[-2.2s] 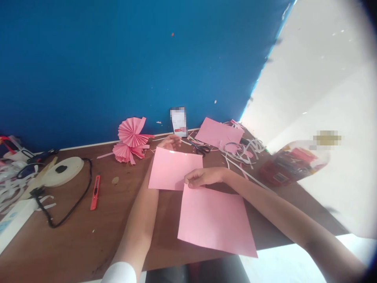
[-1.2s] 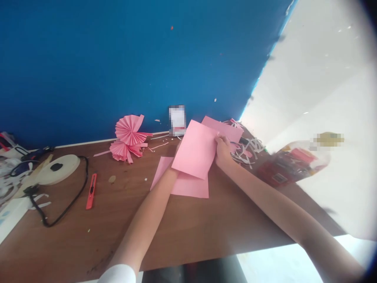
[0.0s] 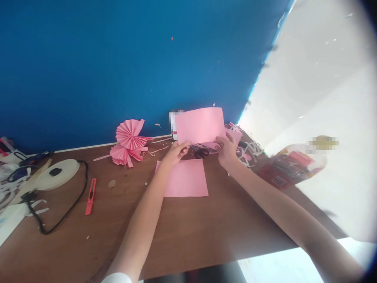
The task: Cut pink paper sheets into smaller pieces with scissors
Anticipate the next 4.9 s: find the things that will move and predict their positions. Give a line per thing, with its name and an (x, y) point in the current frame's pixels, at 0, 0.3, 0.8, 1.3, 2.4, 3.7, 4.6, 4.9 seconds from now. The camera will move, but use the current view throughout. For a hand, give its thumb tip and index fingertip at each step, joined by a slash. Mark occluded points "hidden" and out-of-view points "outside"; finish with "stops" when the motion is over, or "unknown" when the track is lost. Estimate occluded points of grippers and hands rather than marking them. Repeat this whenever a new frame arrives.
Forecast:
pink paper sheet: (200, 126) (191, 127) (186, 132) (185, 136) (182, 135) (180, 134) stops
black-handled scissors: (199, 149) (199, 149) (205, 152) hidden (214, 152) (209, 153) stops
left hand: (191, 143)/(189, 144) (187, 139)/(186, 138) (186, 142)/(184, 137) (184, 143)/(181, 141) (179, 143)/(176, 140) stops
right hand: (218, 139)/(223, 134) (206, 145)/(211, 146) (202, 153)/(203, 151) (208, 152)/(204, 150) (212, 152)/(211, 148) (208, 157)/(207, 153) stops

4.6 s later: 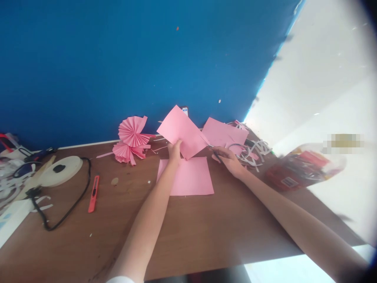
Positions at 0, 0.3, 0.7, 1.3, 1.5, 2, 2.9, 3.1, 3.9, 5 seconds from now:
left hand: (181, 139)/(177, 137) (180, 139)/(176, 138) (180, 139)/(175, 139) (179, 139)/(175, 139) (180, 139)/(175, 138) (180, 139)/(176, 138) (179, 139)/(175, 138) (179, 139)/(175, 137) (183, 138)/(177, 136) (189, 141)/(184, 136)

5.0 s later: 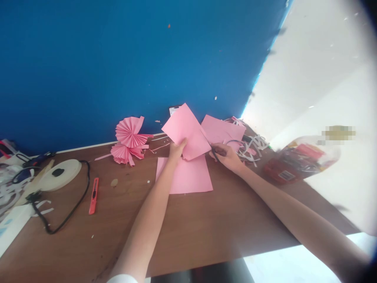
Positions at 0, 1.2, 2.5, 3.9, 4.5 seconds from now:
pink paper sheet: (187, 132) (186, 132) (193, 139) (192, 142) (190, 142)

